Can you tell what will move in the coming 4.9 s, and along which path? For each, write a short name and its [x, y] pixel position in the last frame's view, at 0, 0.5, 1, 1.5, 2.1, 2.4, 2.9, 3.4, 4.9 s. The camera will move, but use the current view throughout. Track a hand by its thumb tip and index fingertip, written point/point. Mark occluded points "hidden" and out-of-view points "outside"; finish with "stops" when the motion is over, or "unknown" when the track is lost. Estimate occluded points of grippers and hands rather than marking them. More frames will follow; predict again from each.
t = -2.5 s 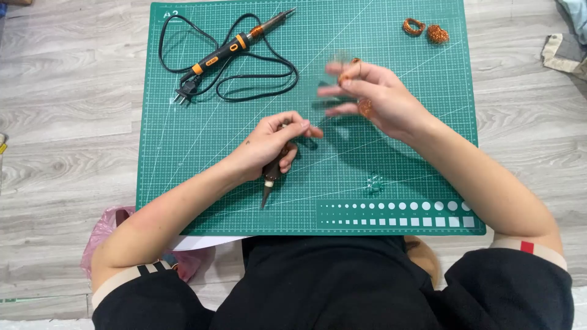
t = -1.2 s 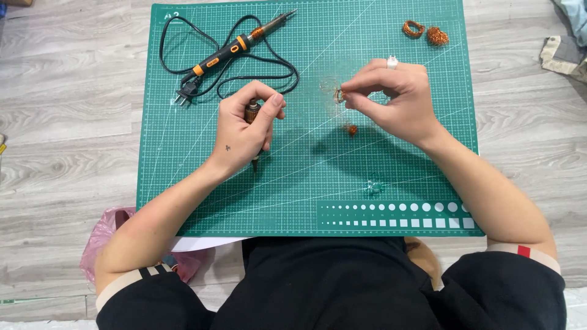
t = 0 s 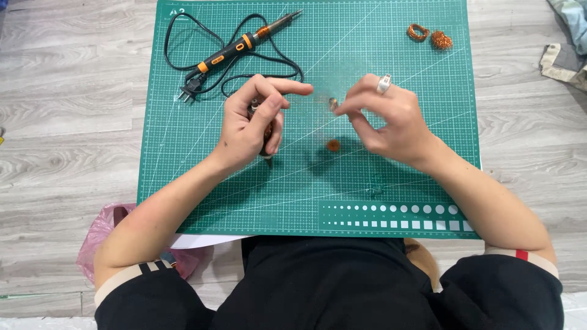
dark brown pointed tool wound with copper wire: [264, 133] [277, 150] [277, 151] [279, 152] [274, 147] stops
loose springy coil of thin copper wire: [333, 144] [332, 139] [327, 143] [326, 146] [330, 141] [330, 143] [324, 142] [330, 146] [339, 131]
left hand: [273, 93]/[282, 107] [292, 110]/[297, 123] [290, 109]/[296, 121] [291, 111]/[296, 125] [280, 101]/[285, 115] [275, 95]/[281, 109] [280, 99]/[286, 115] [286, 102]/[289, 119] [284, 104]/[285, 120]
right hand: [351, 103]/[338, 112] [344, 121]/[339, 98] [336, 118]/[330, 111] [351, 120]/[329, 102] [373, 107]/[347, 112] [351, 117]/[338, 118] [341, 120]/[337, 125] [357, 133]/[338, 134] [350, 138]/[322, 113]

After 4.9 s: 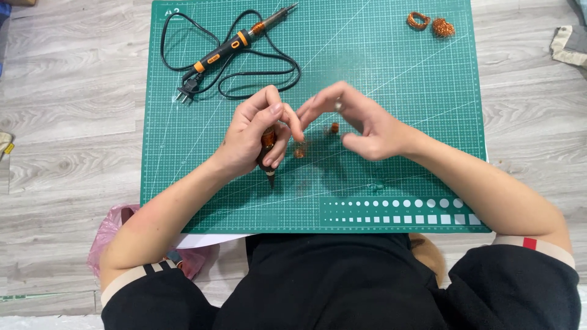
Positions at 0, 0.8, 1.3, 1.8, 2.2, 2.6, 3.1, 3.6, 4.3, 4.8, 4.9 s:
dark brown pointed tool wound with copper wire: [266, 149] [265, 148] [270, 151] [271, 151] [270, 152] [269, 153] [270, 152] [272, 150] [266, 126] stops
loose springy coil of thin copper wire: [333, 128] [344, 138] [350, 143] [316, 154] [346, 112] [344, 110] [337, 105] [360, 116] hidden hidden hidden
left hand: [276, 103]/[278, 120] [273, 98]/[275, 115] [287, 102]/[283, 113] [291, 106]/[285, 117] [291, 107]/[286, 117] [292, 110]/[287, 117] [291, 108]/[296, 116] [301, 134]/[303, 139] [291, 119]/[291, 126] [292, 120]/[292, 129] [294, 121]/[295, 130]
right hand: [346, 134]/[314, 110] [342, 132]/[324, 140] [343, 128]/[326, 128] [321, 147]/[320, 120] [326, 157]/[307, 159] [324, 150]/[317, 150] [329, 111]/[332, 100] [336, 109]/[328, 109] [327, 131]/[319, 135] [324, 137]/[324, 143] [325, 133]/[323, 140]

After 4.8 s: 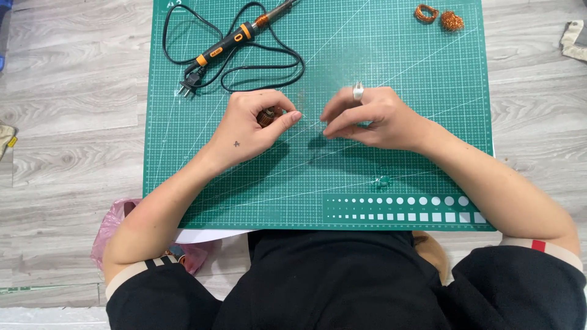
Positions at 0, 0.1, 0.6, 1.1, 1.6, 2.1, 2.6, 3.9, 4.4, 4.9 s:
dark brown pointed tool wound with copper wire: [266, 118] [268, 121] [273, 122] [265, 153] [247, 126] [246, 107] [280, 135] [240, 104] [266, 119] [264, 147]
loose springy coil of thin copper wire: hidden hidden hidden [365, 112] hidden hidden hidden hidden hidden [370, 124]
left hand: [296, 112]/[295, 120] [297, 113]/[298, 121] [301, 116]/[301, 122] [311, 142]/[307, 151] [278, 103]/[283, 115] [278, 94]/[283, 101] [303, 146]/[303, 150] [273, 91]/[276, 104] [294, 113]/[300, 120] [298, 155]/[295, 167]
right hand: [329, 129]/[328, 135] [329, 125]/[327, 132] [331, 150]/[329, 157] [343, 93]/[346, 92] [337, 126]/[337, 134] [335, 147]/[333, 151] [350, 99]/[352, 97] [331, 145]/[331, 153] [348, 153]/[352, 161] [342, 102]/[341, 105]

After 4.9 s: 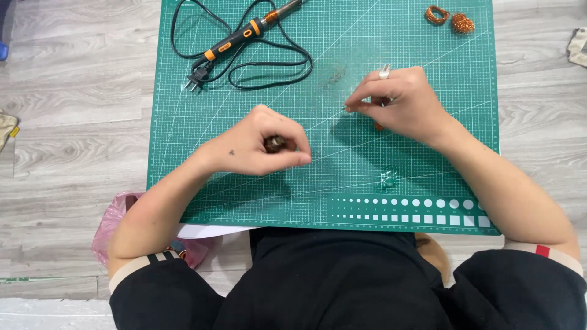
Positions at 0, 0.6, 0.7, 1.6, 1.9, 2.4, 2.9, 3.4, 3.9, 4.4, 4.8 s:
dark brown pointed tool wound with copper wire: [273, 144] [244, 97] [246, 97] [299, 161] [253, 134] [254, 119] [254, 107] [254, 107] [267, 132] [257, 115] [256, 124]
loose springy coil of thin copper wire: [378, 126] [377, 128] [376, 129] [385, 121] [385, 122] [367, 139] [375, 138] [371, 140] [376, 126] stops
left hand: [307, 153]/[303, 164] [278, 77]/[284, 85] [279, 78]/[285, 86] [308, 165]/[307, 175] [293, 148]/[285, 154] [299, 103]/[303, 106] [303, 114]/[294, 106] [305, 119]/[298, 104] [313, 134]/[305, 137] [287, 111]/[272, 125] [291, 136]/[277, 148]
right hand: [351, 103]/[350, 106] [341, 138]/[340, 137] [345, 135]/[343, 139] [363, 80]/[365, 76] [359, 90]/[356, 92] [341, 149]/[336, 156] [349, 156]/[347, 157] [349, 156]/[345, 160] [351, 94]/[351, 97] [346, 101]/[345, 95] [350, 100]/[345, 99]

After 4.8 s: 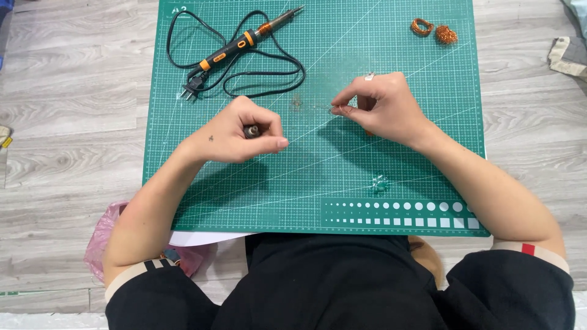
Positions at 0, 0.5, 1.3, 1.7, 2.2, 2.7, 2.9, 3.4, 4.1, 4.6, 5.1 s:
dark brown pointed tool wound with copper wire: [250, 132] [266, 136] [282, 150] [251, 145] [272, 151] [286, 154] [278, 148] [260, 137] [238, 127] [265, 151] [273, 145]
loose springy coil of thin copper wire: [370, 132] [371, 130] [370, 130] [368, 131] [367, 146] [367, 138] [367, 140] [365, 142] hidden hidden [377, 155]
left hand: [284, 143]/[271, 154] [290, 137]/[281, 150] [293, 153]/[287, 157] [285, 153]/[299, 156] [287, 98]/[301, 91] [305, 153]/[300, 164] [297, 154]/[297, 161] [285, 144]/[279, 155] [266, 119]/[282, 117] [301, 151]/[308, 153] [295, 148]/[293, 165]
right hand: [342, 108]/[336, 107] [341, 104]/[341, 94] [363, 72]/[365, 72] [336, 108]/[335, 108] [335, 168]/[335, 171] [335, 105]/[336, 100] [341, 103]/[337, 83] [346, 94]/[344, 91] [338, 117]/[331, 123] [337, 139]/[336, 147] [338, 109]/[332, 105]

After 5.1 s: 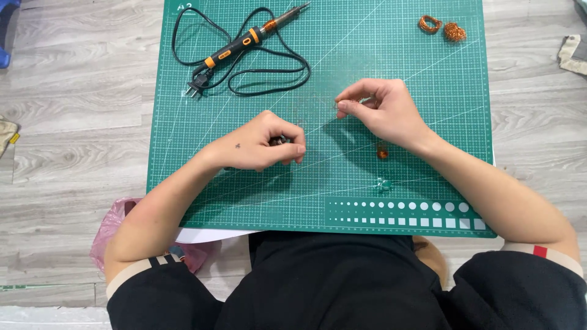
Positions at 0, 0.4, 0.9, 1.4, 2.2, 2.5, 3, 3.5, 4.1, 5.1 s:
dark brown pointed tool wound with copper wire: [277, 141] [280, 146] [284, 134] [283, 128] [288, 137] [285, 134] [274, 139] [280, 161] [287, 142] [281, 163]
loose springy coil of thin copper wire: [382, 152] [380, 157] [380, 157] [380, 157] [379, 155] [369, 145] [386, 155] [384, 152] [380, 154] [383, 151]
left hand: [299, 145]/[297, 162] [303, 148]/[300, 163] [294, 130]/[298, 144] [291, 123]/[294, 141] [308, 130]/[307, 146] [310, 123]/[307, 136] [305, 121]/[302, 137] [317, 154]/[307, 165] [303, 130]/[301, 139] [308, 156]/[303, 170]
right hand: [343, 105]/[337, 101] [346, 96]/[341, 93] [357, 90]/[350, 88] [351, 100]/[346, 99] [363, 91]/[357, 86] [354, 160]/[352, 170] [356, 114]/[347, 116] [362, 95]/[356, 92] [361, 104]/[356, 101] [364, 91]/[358, 85]

